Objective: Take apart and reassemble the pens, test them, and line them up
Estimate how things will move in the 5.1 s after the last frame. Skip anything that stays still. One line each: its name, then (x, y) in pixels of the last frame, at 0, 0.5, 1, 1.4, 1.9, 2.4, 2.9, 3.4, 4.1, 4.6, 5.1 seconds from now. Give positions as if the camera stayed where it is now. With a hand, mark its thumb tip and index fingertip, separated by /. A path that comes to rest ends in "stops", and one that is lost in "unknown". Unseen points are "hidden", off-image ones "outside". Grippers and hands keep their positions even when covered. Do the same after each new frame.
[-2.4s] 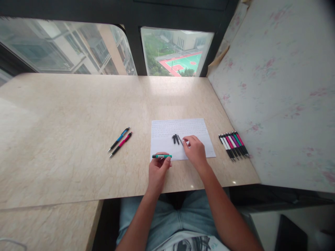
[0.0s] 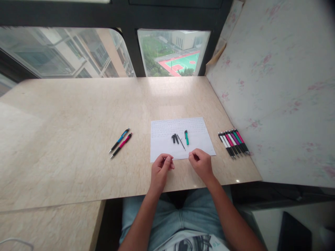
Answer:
green pen barrel: (187, 137) (187, 137) (187, 137) (184, 137) (167, 155) (166, 154) (164, 154) (161, 153) (164, 154) (166, 154) (163, 150)
left hand: (170, 158)/(172, 160) (170, 157)/(172, 159) (170, 158)/(172, 159) (170, 157)/(172, 160) (172, 158)/(172, 159) (170, 158)/(171, 158) (169, 158)/(170, 158) (166, 156)/(166, 156) (168, 156)/(168, 157) (169, 156)/(170, 156) (167, 153)/(168, 152)
right hand: (191, 153)/(193, 162) (190, 154)/(192, 161) (189, 145)/(191, 147) (189, 142)/(190, 146) (177, 156)/(176, 162) (184, 140)/(180, 137) (184, 143)/(182, 143) (179, 156)/(177, 154) (175, 158)/(173, 158) (176, 159)/(172, 156) (186, 149)/(186, 145)

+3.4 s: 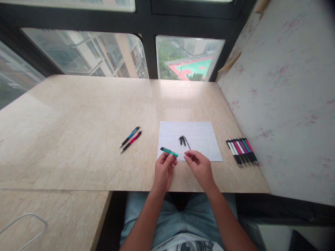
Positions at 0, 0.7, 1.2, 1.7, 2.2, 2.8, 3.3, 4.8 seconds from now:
thin ink refill: (187, 143) (187, 143) (187, 143) (187, 143) (189, 141) (187, 152) (185, 154) (181, 152)
left hand: (174, 155)/(174, 155) (176, 156)/(175, 156) (177, 156)/(177, 156) (175, 152)/(175, 152) (177, 152)/(178, 152) (168, 151)/(169, 150) (175, 152)/(174, 152) (171, 151)/(170, 150)
right hand: (186, 156)/(184, 155) (183, 158)/(180, 158) (183, 159)/(180, 156) (193, 151)/(193, 147) (194, 148)/(194, 150) (197, 156)/(194, 157) (193, 155)/(190, 157) (191, 144)/(190, 146)

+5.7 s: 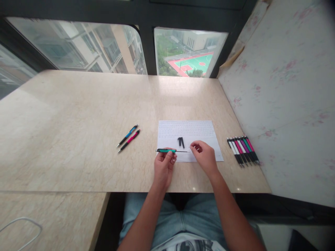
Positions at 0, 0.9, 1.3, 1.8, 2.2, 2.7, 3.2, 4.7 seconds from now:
green pen barrel: (166, 151) (166, 150) (167, 151) (167, 151) (167, 151) (166, 150) (166, 151) (173, 154)
narrow black pen tube: (183, 143) (183, 143) (183, 143) (183, 143) (186, 140) (194, 152) (199, 155) (189, 157)
small metal spring: (191, 146) (191, 150) (186, 152) (187, 153) hidden hidden hidden hidden
left hand: (172, 152)/(170, 150) (172, 152)/(170, 150) (174, 153)/(171, 150) (173, 153)/(171, 150) (173, 153)/(171, 151) (172, 152)/(169, 150) (172, 152)/(170, 150) (180, 156)/(177, 154)
right hand: (192, 147)/(191, 148) (193, 151)/(193, 151) (188, 153)/(187, 154) (185, 148)/(185, 146) (192, 144)/(191, 146) (198, 156)/(197, 153) (203, 156)/(201, 156) (193, 155)/(193, 160)

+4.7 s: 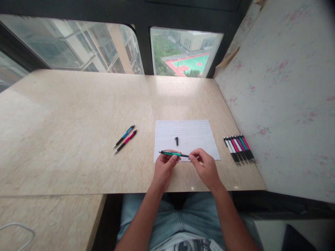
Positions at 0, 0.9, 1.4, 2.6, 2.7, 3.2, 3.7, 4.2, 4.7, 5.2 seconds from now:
black rubber grip sleeve: (177, 142) (177, 142) (177, 142) (177, 142) (177, 142) (177, 142) (185, 140) (196, 152) (189, 156) (186, 156)
right hand: (191, 155)/(190, 160) (191, 156)/(191, 161) (190, 157)/(190, 167) (185, 160)/(185, 161) (184, 160)/(185, 161) (179, 146)/(180, 135) (185, 145)/(184, 138) (200, 154)/(197, 152) (196, 158)/(192, 157) (190, 158)/(186, 156)

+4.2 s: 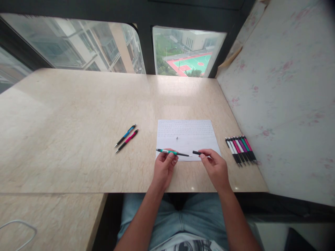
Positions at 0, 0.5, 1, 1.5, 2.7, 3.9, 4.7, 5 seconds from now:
black rubber grip sleeve: (197, 153) (190, 157) (187, 157) (184, 154) (182, 152) (186, 154) stops
silver pen tip cone: (177, 138) (177, 138) (177, 138) (177, 138) (193, 153) (192, 155) (193, 156) hidden
right hand: (202, 155)/(198, 153) (197, 159)/(193, 157) (191, 159)/(187, 157) (191, 157)/(188, 154) (195, 153)/(193, 153) (192, 154)/(190, 154) (194, 154)/(190, 157) (190, 156)/(190, 162)

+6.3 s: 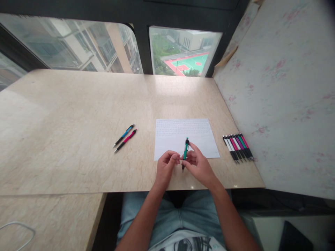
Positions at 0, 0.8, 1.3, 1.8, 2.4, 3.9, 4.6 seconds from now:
green pen barrel: (186, 149) (203, 144) (203, 146) (203, 146) (202, 147) (190, 136) (189, 139)
black rubber grip sleeve: (184, 165) (193, 152) (193, 154) (193, 154) (192, 155) hidden hidden
silver pen tip cone: hidden (189, 157) (189, 158) (189, 158) (188, 159) (175, 136) (175, 135)
left hand: (177, 154)/(180, 158) (168, 156)/(171, 152) (168, 156)/(170, 152) unknown
right hand: (183, 162)/(186, 142) (197, 149)/(210, 136) (197, 150)/(212, 138) (197, 151)/(212, 139) (196, 152)/(209, 139) (176, 132)/(177, 137) (176, 133)/(177, 138)

